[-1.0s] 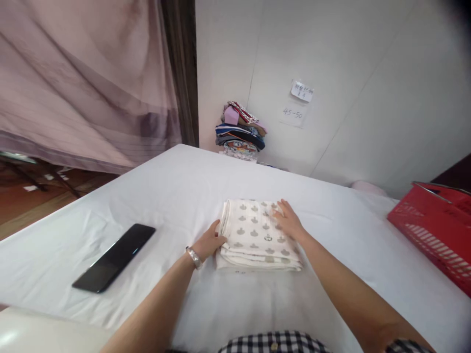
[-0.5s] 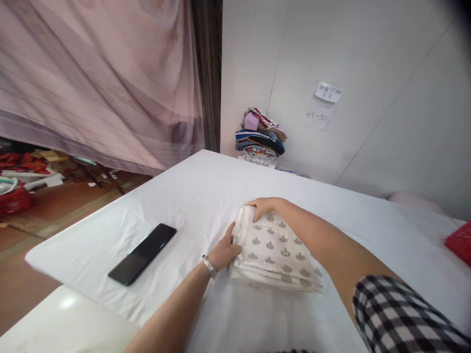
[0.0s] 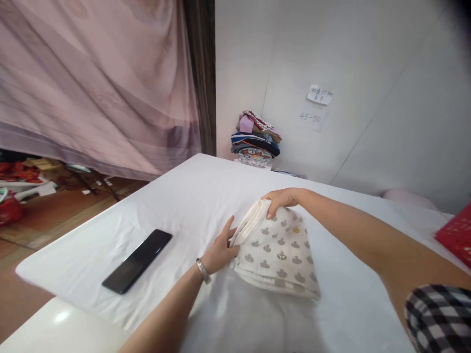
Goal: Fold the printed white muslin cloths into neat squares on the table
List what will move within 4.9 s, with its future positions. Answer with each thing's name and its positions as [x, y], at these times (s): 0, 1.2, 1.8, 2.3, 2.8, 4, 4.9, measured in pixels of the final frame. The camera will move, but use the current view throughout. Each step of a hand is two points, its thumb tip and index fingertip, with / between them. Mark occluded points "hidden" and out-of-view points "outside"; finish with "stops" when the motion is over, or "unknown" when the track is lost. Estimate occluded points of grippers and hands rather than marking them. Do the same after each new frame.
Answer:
folded white printed muslin cloth: [277, 249] [294, 257] [291, 254] [290, 257] [286, 253] [286, 256] [286, 250]
right hand: [273, 218]/[260, 211] [342, 293]/[325, 283] [292, 281]/[286, 255] [294, 281]/[287, 256] [293, 281]/[286, 256] [308, 254]/[299, 243] [305, 208]/[304, 209]

